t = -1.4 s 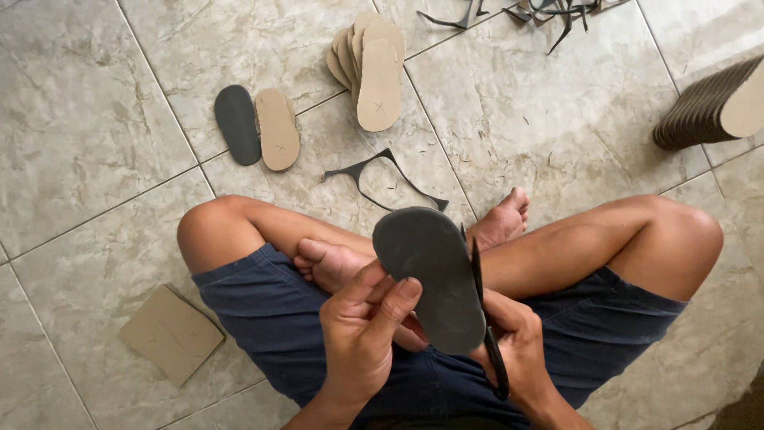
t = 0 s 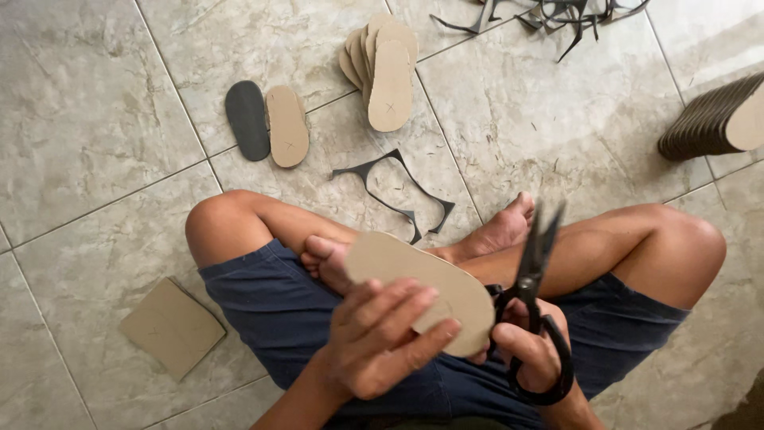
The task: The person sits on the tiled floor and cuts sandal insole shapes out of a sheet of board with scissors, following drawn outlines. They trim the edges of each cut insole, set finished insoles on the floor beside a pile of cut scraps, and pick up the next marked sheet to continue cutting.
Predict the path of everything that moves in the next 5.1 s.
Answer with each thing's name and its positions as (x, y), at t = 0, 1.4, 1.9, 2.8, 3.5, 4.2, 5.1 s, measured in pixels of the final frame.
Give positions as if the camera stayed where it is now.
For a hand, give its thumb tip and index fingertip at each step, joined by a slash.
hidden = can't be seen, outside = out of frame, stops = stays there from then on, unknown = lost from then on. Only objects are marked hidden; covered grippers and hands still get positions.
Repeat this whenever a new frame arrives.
black scissors: (528, 293) (468, 216) (504, 197) (423, 129) (564, 230) (527, 221) (477, 242)
tan insole with dark underside: (420, 290) (389, 78) (457, 193) (370, 129) (275, 108) stops
insole with dark grey and tan sides: (247, 119) (247, 119) (247, 119) (275, 108) hidden hidden hidden
thin dark offcut strip: (394, 161) (394, 161) (394, 161) (394, 161) (416, 179) (559, 13) hidden
left hand: (430, 333)/(453, 320) (404, 111)/(380, 76) (360, 108)/(343, 83) (227, 50)/(232, 49) (400, 157)/(410, 148) outside (209, 293)/(165, 288)
right hand: (500, 326)/(486, 325) (449, 226)/(453, 227) (483, 205)/(479, 210) (402, 144)/(402, 157) (535, 244)/(521, 237) (499, 224)/(485, 241) (461, 265)/(464, 245)

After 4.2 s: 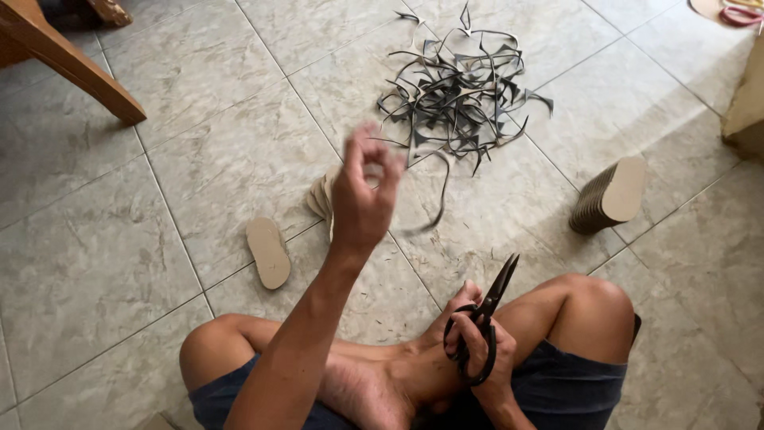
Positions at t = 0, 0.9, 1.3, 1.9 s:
black scissors: (485, 313) (453, 338) (442, 344) (486, 324)
thin dark offcut strip: (439, 179) hidden hidden (502, 166)
tan board sheet with drawn outlines: (155, 423) (155, 423) outside (405, 369)
left hand: (397, 163)/(384, 153) (211, 428)/(170, 428) (194, 425)/outside (373, 361)/(393, 360)
right hand: (462, 319)/(455, 336) (443, 363)/(443, 343) (436, 370)/(431, 349) (475, 347)/(469, 349)

